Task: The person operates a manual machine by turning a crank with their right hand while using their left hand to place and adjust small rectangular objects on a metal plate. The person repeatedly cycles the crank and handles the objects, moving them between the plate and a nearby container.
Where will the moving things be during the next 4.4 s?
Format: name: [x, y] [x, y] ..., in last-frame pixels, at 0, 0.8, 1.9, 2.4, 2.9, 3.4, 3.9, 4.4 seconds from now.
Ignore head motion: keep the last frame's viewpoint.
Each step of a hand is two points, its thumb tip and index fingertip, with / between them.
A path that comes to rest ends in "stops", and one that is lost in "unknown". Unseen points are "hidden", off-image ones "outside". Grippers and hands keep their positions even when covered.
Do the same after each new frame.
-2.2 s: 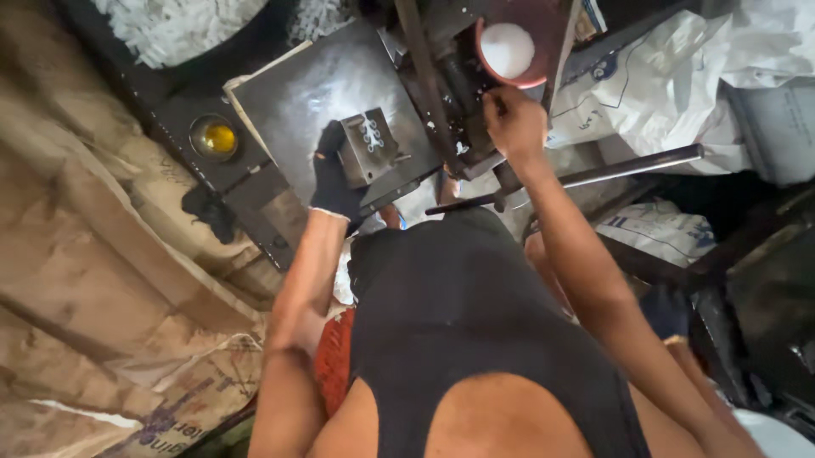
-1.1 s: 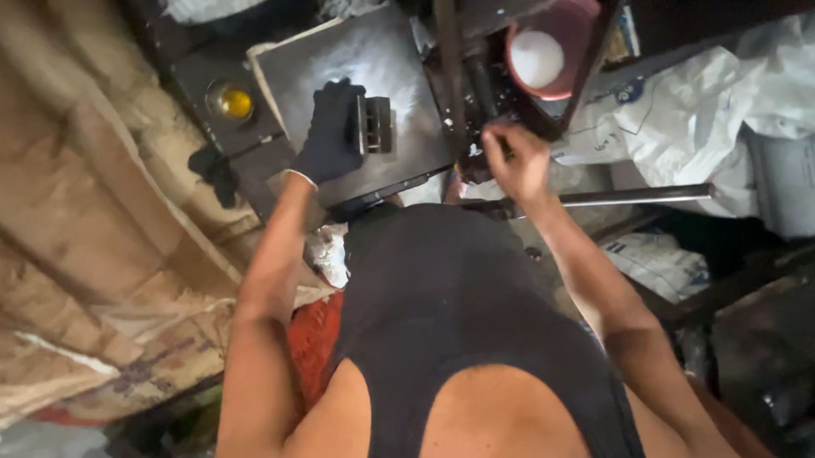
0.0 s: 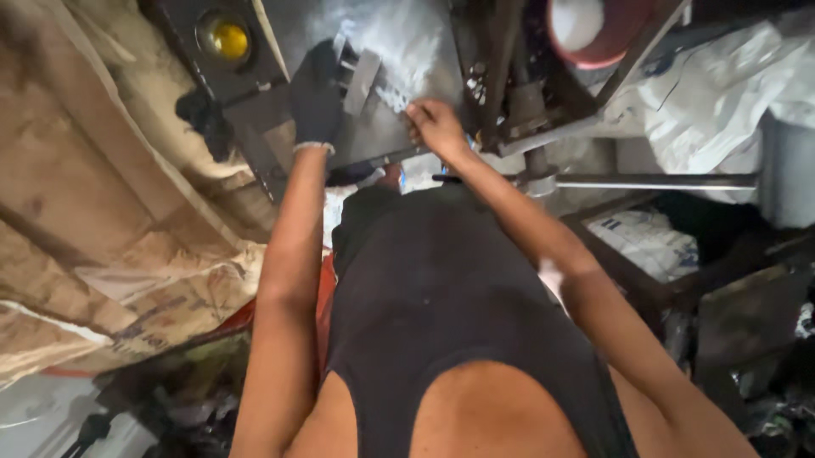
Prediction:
rectangular metal mold block: [360, 80] [343, 82] [367, 84] [367, 84] [367, 84] [377, 77] outside hidden
left hand: [335, 62]/[332, 51] [341, 130]/[286, 83] [451, 89]/[435, 60] [459, 45]/[452, 20] [348, 120]/[333, 105] [379, 109]/[343, 62] [445, 24]/outside [469, 9]/outside
right hand: [409, 106]/[405, 114] outside [531, 105]/[534, 104] [542, 99]/[546, 95] [395, 106]/[422, 63] [412, 120]/[412, 102] [531, 92]/[535, 89] [525, 92]/[529, 93]

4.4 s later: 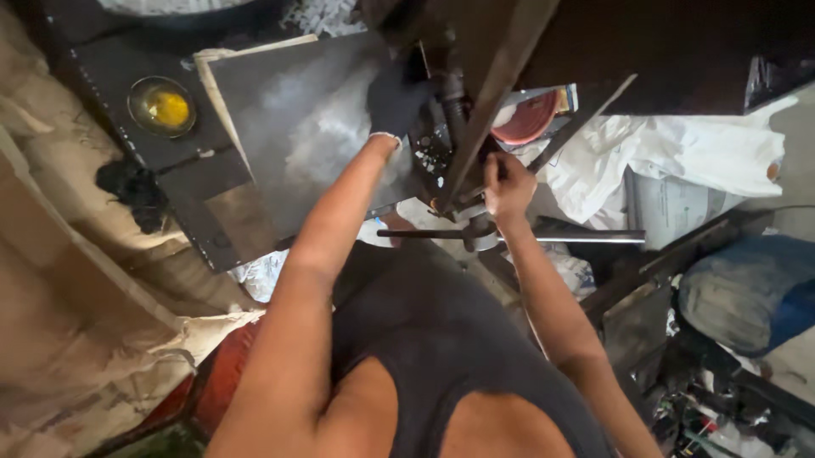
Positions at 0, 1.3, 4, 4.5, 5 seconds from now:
metal crank bar: [512, 235] [522, 213] [561, 224] stops
left hand: [435, 86]/[416, 55] [411, 254]/[397, 244] [488, 150]/[486, 148] [503, 157]/[495, 155] [496, 167]/[484, 160]
right hand: [492, 156]/[494, 156] [521, 209]/[502, 200] unknown

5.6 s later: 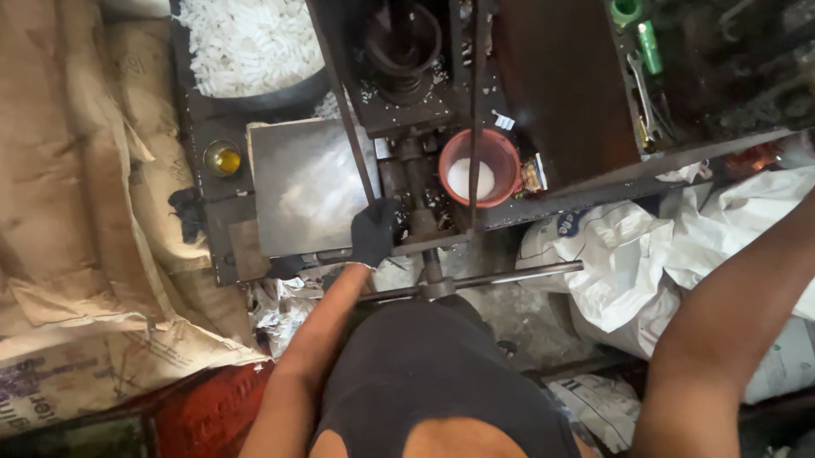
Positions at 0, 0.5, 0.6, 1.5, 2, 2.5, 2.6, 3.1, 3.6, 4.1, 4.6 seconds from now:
handful of white plastic granules: hidden hidden hidden [471, 168] [504, 142] [480, 18] [469, 14] hidden hidden hidden hidden
left hand: [394, 201]/[396, 203] [388, 197]/[395, 198] [384, 197]/[391, 199] [380, 200]/[385, 198] [385, 200]/[391, 199] [402, 196]/[403, 197] [398, 192]/[402, 191] [403, 193]/[404, 196] [399, 193]/[405, 193] [371, 228]/[372, 218] [370, 298]/[360, 295]
right hand: [795, 44]/[799, 45] [583, 131]/[592, 125] [507, 145]/[513, 141] [452, 163]/[455, 170] [507, 115]/[506, 130] outside outside outside [566, 44]/[554, 56] [559, 199]/[559, 193] [620, 244]/[605, 258]

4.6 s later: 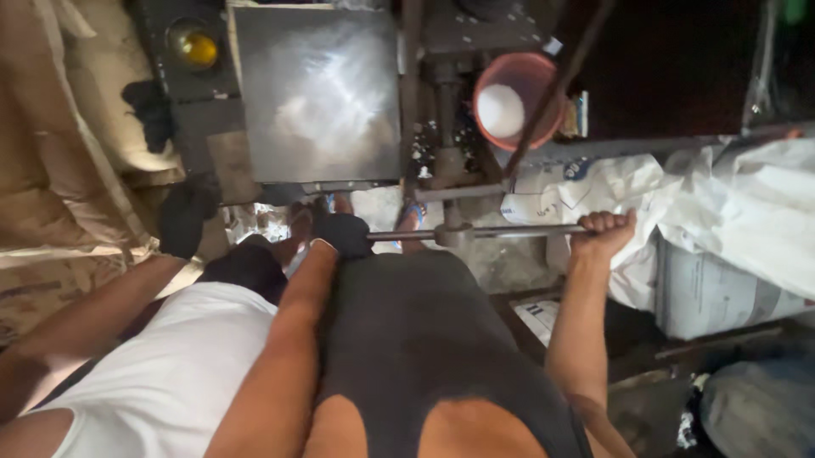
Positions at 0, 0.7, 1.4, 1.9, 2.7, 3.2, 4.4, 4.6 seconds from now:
metal crank bar: [490, 233] [438, 239] [478, 257] stops
left hand: [369, 245]/[356, 239] [400, 225]/[393, 224] [339, 158]/[341, 169] [339, 158]/[342, 172] [343, 146]/[341, 170] [355, 136]/[344, 162] [362, 125]/[344, 154] [357, 126]/[344, 154]
right hand: [636, 212]/[619, 225] [439, 280]/[433, 294] [347, 234]/[346, 232] [441, 151]/[443, 132] [450, 159]/[443, 143] [443, 161]/[442, 152] [444, 164]/[446, 153] [440, 163]/[439, 152]

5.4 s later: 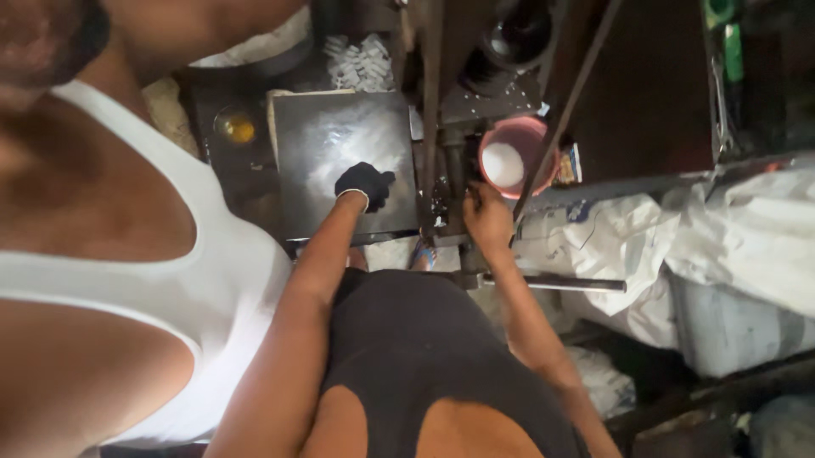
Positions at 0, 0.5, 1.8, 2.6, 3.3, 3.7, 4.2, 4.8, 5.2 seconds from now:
rectangular metal mold block: hidden hidden [353, 148] [359, 145] [358, 144] [356, 146] [363, 145] [375, 150] [367, 147]
left hand: [395, 174]/[383, 199] [421, 143]/[413, 135] [356, 170]/[332, 149] [362, 164]/[338, 146] [362, 165]/[338, 146] [359, 166]/[340, 150] [367, 167]/[348, 148] [379, 168]/[363, 152] [374, 171]/[350, 152]
right hand: [471, 193]/[474, 184] [489, 123]/[483, 123] [468, 196]/[469, 188] [474, 193]/[476, 185] [475, 197]/[476, 188] [473, 197]/[474, 190] [473, 202]/[476, 194] [528, 218]/[529, 206] [664, 283]/[678, 264]

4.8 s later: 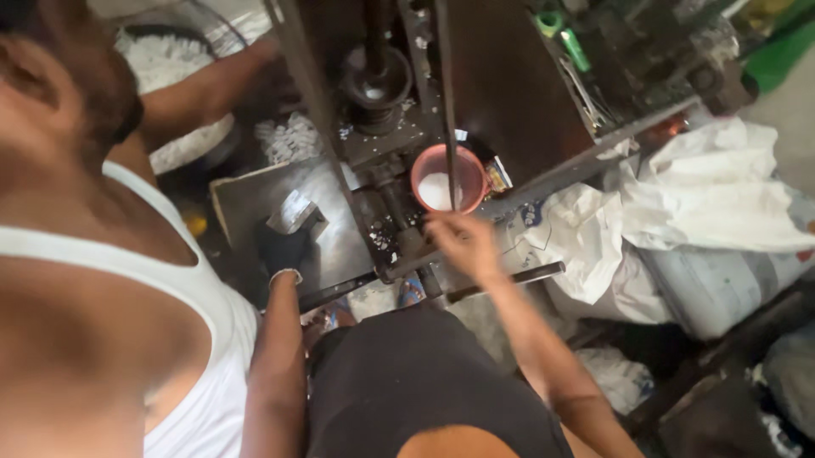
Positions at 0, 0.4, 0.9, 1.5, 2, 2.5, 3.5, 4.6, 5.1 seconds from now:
rectangular metal mold block: [297, 211] [288, 211] [291, 220] [288, 216] [287, 217] [290, 216] [288, 220] [290, 231] [290, 231]
dark tub of white plastic pieces: [172, 89] [172, 89] [172, 89] [172, 89] [172, 89] [172, 89] [172, 89] outside [46, 85]
left hand: [303, 227]/[285, 217] [299, 231]/[272, 221] [299, 238]/[274, 228] [297, 235]/[267, 223] [295, 235]/[269, 225] [296, 236]/[268, 225] [301, 241]/[267, 231] [159, 192]/[145, 188] [211, 180]/[208, 181]
right hand: [436, 226]/[433, 215] [542, 241]/[542, 221] [749, 265]/[796, 247] [720, 273]/[752, 271] [403, 227]/[399, 215] [399, 233]/[397, 223] [395, 233]/[392, 225] [386, 215]/[387, 207] [373, 218]/[375, 211]

